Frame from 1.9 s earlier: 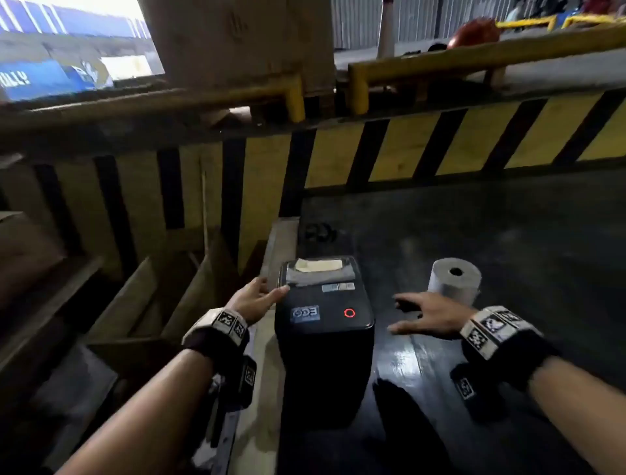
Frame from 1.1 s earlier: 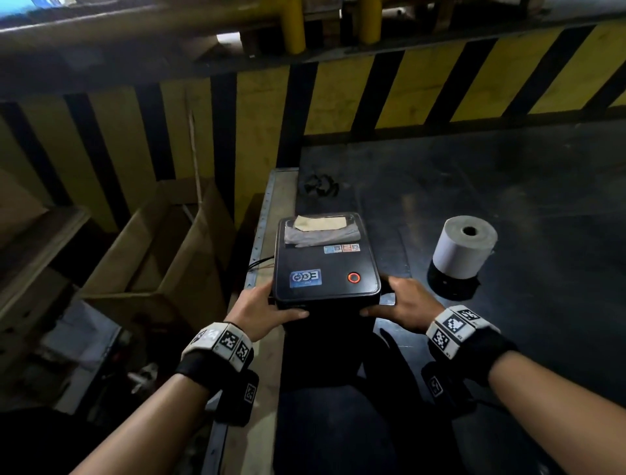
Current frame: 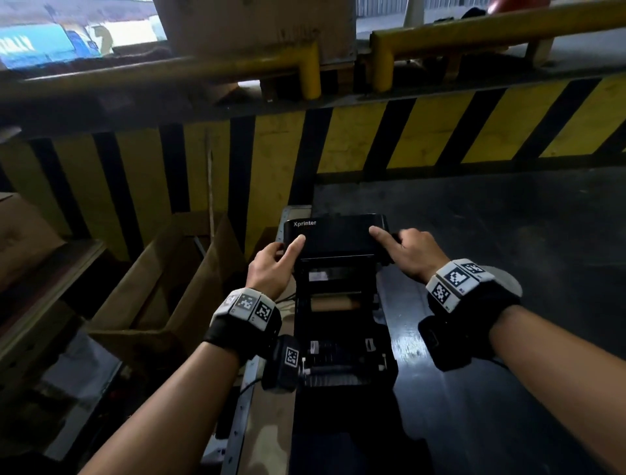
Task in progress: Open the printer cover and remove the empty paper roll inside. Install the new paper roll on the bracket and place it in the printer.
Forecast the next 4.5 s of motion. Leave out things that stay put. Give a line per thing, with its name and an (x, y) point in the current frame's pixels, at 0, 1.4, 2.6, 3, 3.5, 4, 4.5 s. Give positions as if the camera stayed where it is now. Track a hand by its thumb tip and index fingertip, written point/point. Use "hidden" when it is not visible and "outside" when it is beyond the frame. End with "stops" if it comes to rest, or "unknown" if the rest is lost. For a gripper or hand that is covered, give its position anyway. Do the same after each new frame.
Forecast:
empty brown cardboard core: (335, 303) (332, 288) (549, 360) (552, 383) (544, 405) (487, 387) (501, 387)
black roll holder spindle: hidden (345, 287) outside outside outside (618, 379) (585, 387)
black roll holder end plate: hidden (307, 288) (474, 351) (434, 381) hidden hidden hidden
left hand: (303, 234)/(297, 262) (316, 297)/(307, 276) (482, 357)/(473, 338) (444, 401)/(425, 378) (506, 432)/(466, 370) (455, 395)/(438, 384) (479, 403)/(460, 391)
right hand: (370, 229)/(397, 260) (359, 307)/(357, 283) (573, 363)/(559, 352) (578, 377)/(570, 366) (559, 385)/(546, 377) (582, 365)/(570, 355) (557, 374)/(545, 369)

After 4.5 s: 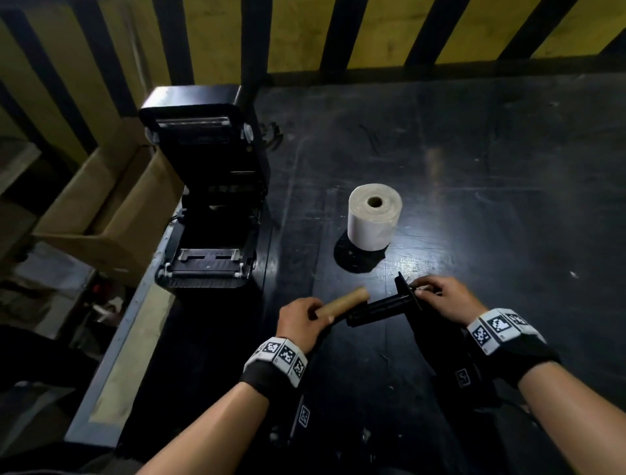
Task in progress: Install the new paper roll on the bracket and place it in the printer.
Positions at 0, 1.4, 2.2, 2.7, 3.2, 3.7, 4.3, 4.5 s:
white paper roll: (374, 216) (375, 211) (361, 197) (359, 197) (356, 203) (344, 221) (350, 245) (352, 242)
small white sealing tape strip: hidden hidden (385, 213) (382, 215) (385, 207) (430, 211) (445, 287) (446, 287)
left hand: (332, 315)/(323, 305) (366, 209)/(347, 195) (351, 175)/(341, 178) (349, 173)/(339, 178) (347, 180)/(336, 184) (332, 203)/(323, 197) (344, 231)/(333, 224) (348, 229)/(335, 219)
right hand: (415, 295)/(408, 290) (391, 180)/(392, 181) (394, 198)/(398, 188) (381, 224)/(382, 194) (393, 205)/(392, 207) (437, 213)/(433, 215) (442, 297)/(442, 283) (424, 291)/(428, 285)

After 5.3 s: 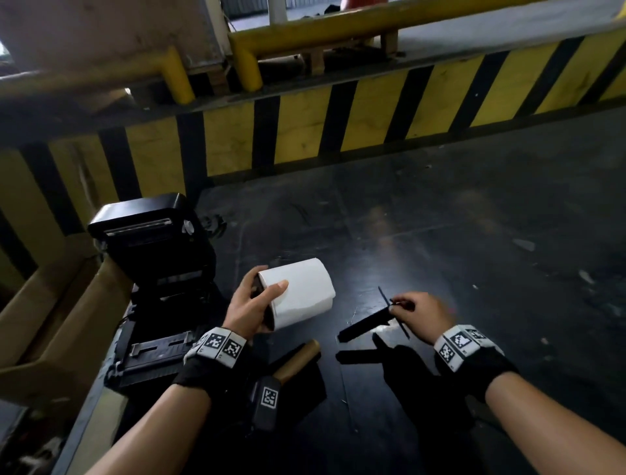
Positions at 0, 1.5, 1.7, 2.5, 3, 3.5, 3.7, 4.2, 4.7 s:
black roll holder spindle: (370, 322) (338, 281) (342, 295) (316, 307) (308, 301) (327, 302) (334, 305) (324, 309) (329, 290)
black roll holder end plate: hidden hidden hidden hidden hidden hidden hidden (259, 379) (266, 300)
white paper roll: (296, 292) (305, 285) (309, 295) (293, 317) (287, 314) (306, 312) (312, 314) (301, 320) (304, 293)
left hand: (285, 281)/(274, 267) (286, 276)/(284, 261) (290, 286)/(285, 268) (280, 314)/(271, 294) (275, 314)/(266, 291) (259, 374)/(248, 347) (260, 386)/(254, 362) (259, 384)/(253, 379) (259, 288)/(261, 285)
right hand: (389, 309)/(390, 302) (337, 274)/(329, 264) (334, 263)/(318, 273) (298, 295)/(294, 295) (293, 293)/(292, 280) (313, 292)/(308, 285) (321, 294)/(315, 288) (310, 298)/(305, 290) (317, 274)/(310, 273)

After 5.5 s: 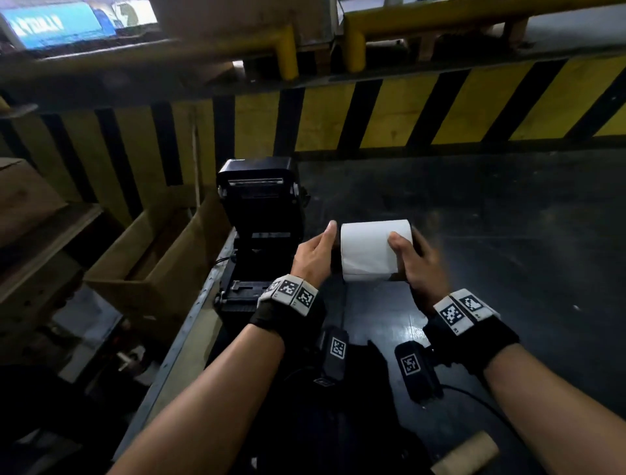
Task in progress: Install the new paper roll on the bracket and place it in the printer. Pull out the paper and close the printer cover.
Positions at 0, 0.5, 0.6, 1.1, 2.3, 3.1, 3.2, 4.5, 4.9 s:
black roll holder spindle: (410, 250) (320, 239) (306, 237) (283, 228) (296, 252) stops
black roll holder end plate: (338, 252) (250, 243) (236, 241) (216, 230) (243, 250) hidden hidden hidden hidden
white paper roll: (376, 251) (283, 241) (271, 238) (249, 226) (267, 256) (264, 258) stops
left hand: (344, 221)/(346, 237) (268, 236)/(274, 232) (252, 234)/(259, 226) (228, 233)/(235, 214) (248, 264)/(245, 236) (247, 273)/(241, 269) (247, 275)/(239, 271) (248, 281)/(243, 285) (247, 281)/(244, 283)
right hand: (389, 231)/(385, 225) (292, 210)/(315, 209) (289, 203)/(306, 206) (276, 215)/(273, 222) (293, 256)/(293, 250) (272, 269)/(285, 276) (274, 270)/(286, 276) (278, 279)/(282, 284) (275, 278)/(278, 283)

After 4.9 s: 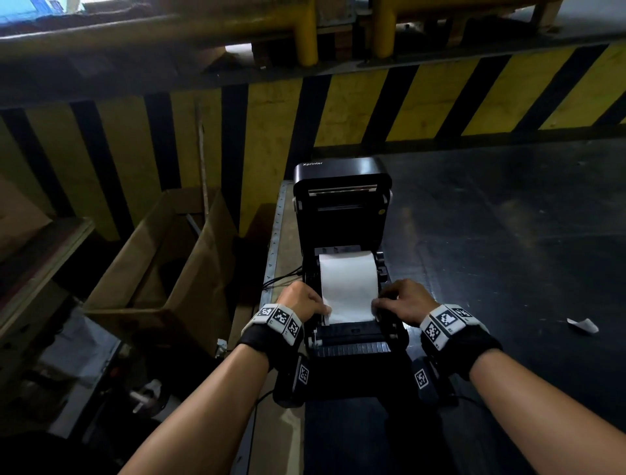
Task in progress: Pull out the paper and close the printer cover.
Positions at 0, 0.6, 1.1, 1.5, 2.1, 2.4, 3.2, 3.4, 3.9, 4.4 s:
white paper roll: (349, 281) (345, 282) (344, 280) (345, 280) (348, 281) (348, 284) (348, 290) (348, 290) (360, 382) (360, 382)
left hand: (331, 308)/(324, 310) (328, 306)/(320, 308) (322, 309)/(316, 306) (335, 323)/(332, 313) (339, 324)/(337, 325) (342, 344)/(337, 331) (335, 389)/(336, 385) (337, 392)/(336, 390) (316, 232)/(309, 218) (314, 166)/(298, 167)
right hand: (372, 303)/(374, 308) (370, 302)/(374, 306) (367, 302)/(371, 306) (370, 308)/(374, 306) (368, 335)/(371, 322) (370, 336)/(371, 335) (378, 393)/(383, 393) (379, 397)/(384, 392) (387, 264)/(387, 263) (379, 162)/(383, 163)

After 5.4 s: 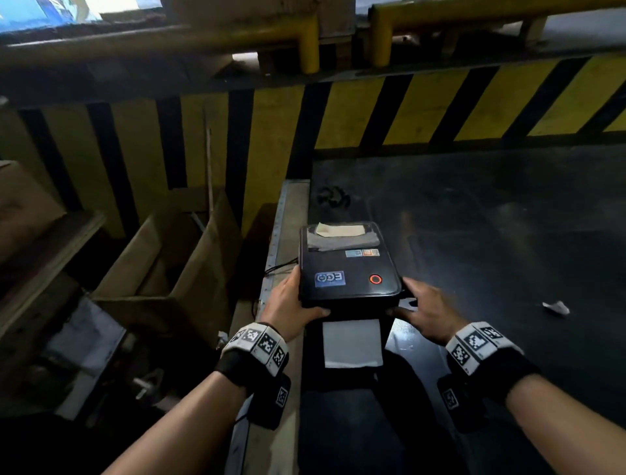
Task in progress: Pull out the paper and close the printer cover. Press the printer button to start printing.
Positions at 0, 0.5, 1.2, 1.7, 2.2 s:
right hand: (382, 309)/(386, 285) (369, 302)/(380, 268) (372, 301)/(378, 272) stops

